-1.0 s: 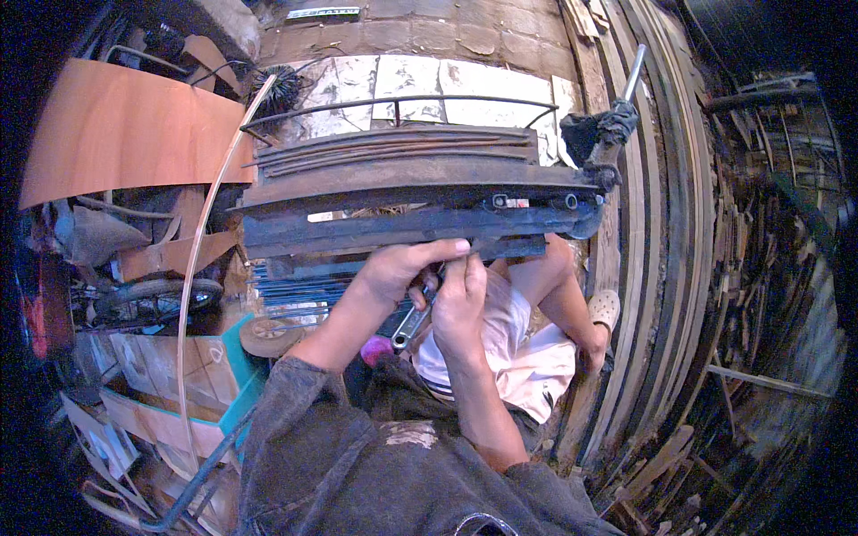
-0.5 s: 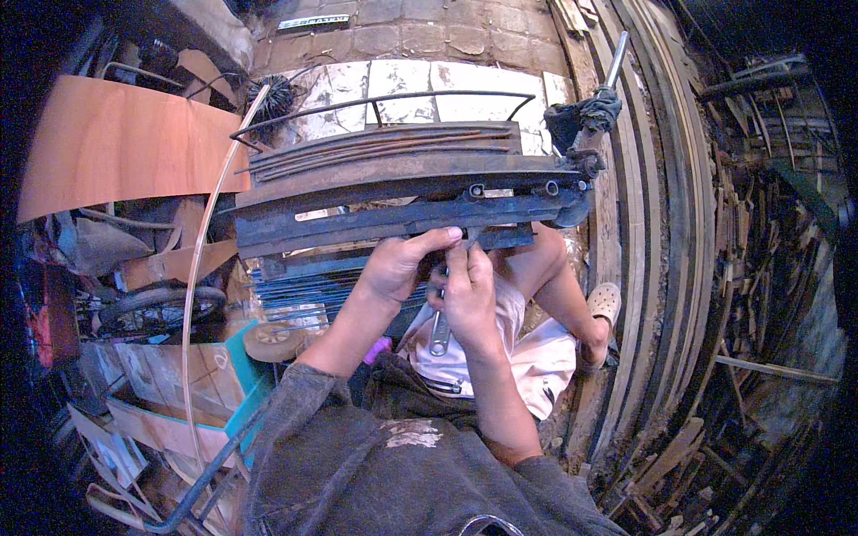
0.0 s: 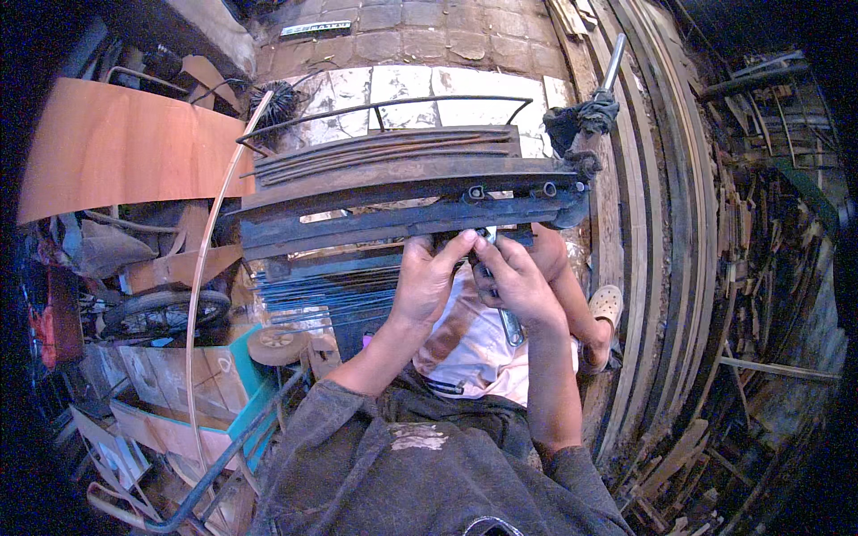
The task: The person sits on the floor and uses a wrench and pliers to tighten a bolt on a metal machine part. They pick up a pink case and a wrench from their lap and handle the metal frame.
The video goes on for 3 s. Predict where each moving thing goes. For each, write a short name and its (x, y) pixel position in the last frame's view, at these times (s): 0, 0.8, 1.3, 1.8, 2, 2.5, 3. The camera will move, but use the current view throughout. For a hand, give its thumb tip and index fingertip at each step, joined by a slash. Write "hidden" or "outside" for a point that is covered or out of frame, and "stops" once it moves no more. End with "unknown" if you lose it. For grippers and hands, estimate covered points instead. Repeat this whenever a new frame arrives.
silver adjustable wrench: (500, 292) (414, 300) (404, 295) (396, 282) (394, 277) (394, 279) (413, 292)
left hand: (471, 234)/(471, 218) (434, 236)/(432, 245) (439, 243)/(433, 241) (423, 245)/(418, 241) (428, 242)/(428, 232) (433, 230)/(419, 241) (429, 228)/(431, 229)
right hand: (478, 243)/(473, 259) (437, 244)/(418, 248) (433, 245)/(414, 256) (427, 241)/(409, 251) (422, 244)/(407, 249) (419, 242)/(406, 244) (417, 247)/(415, 243)

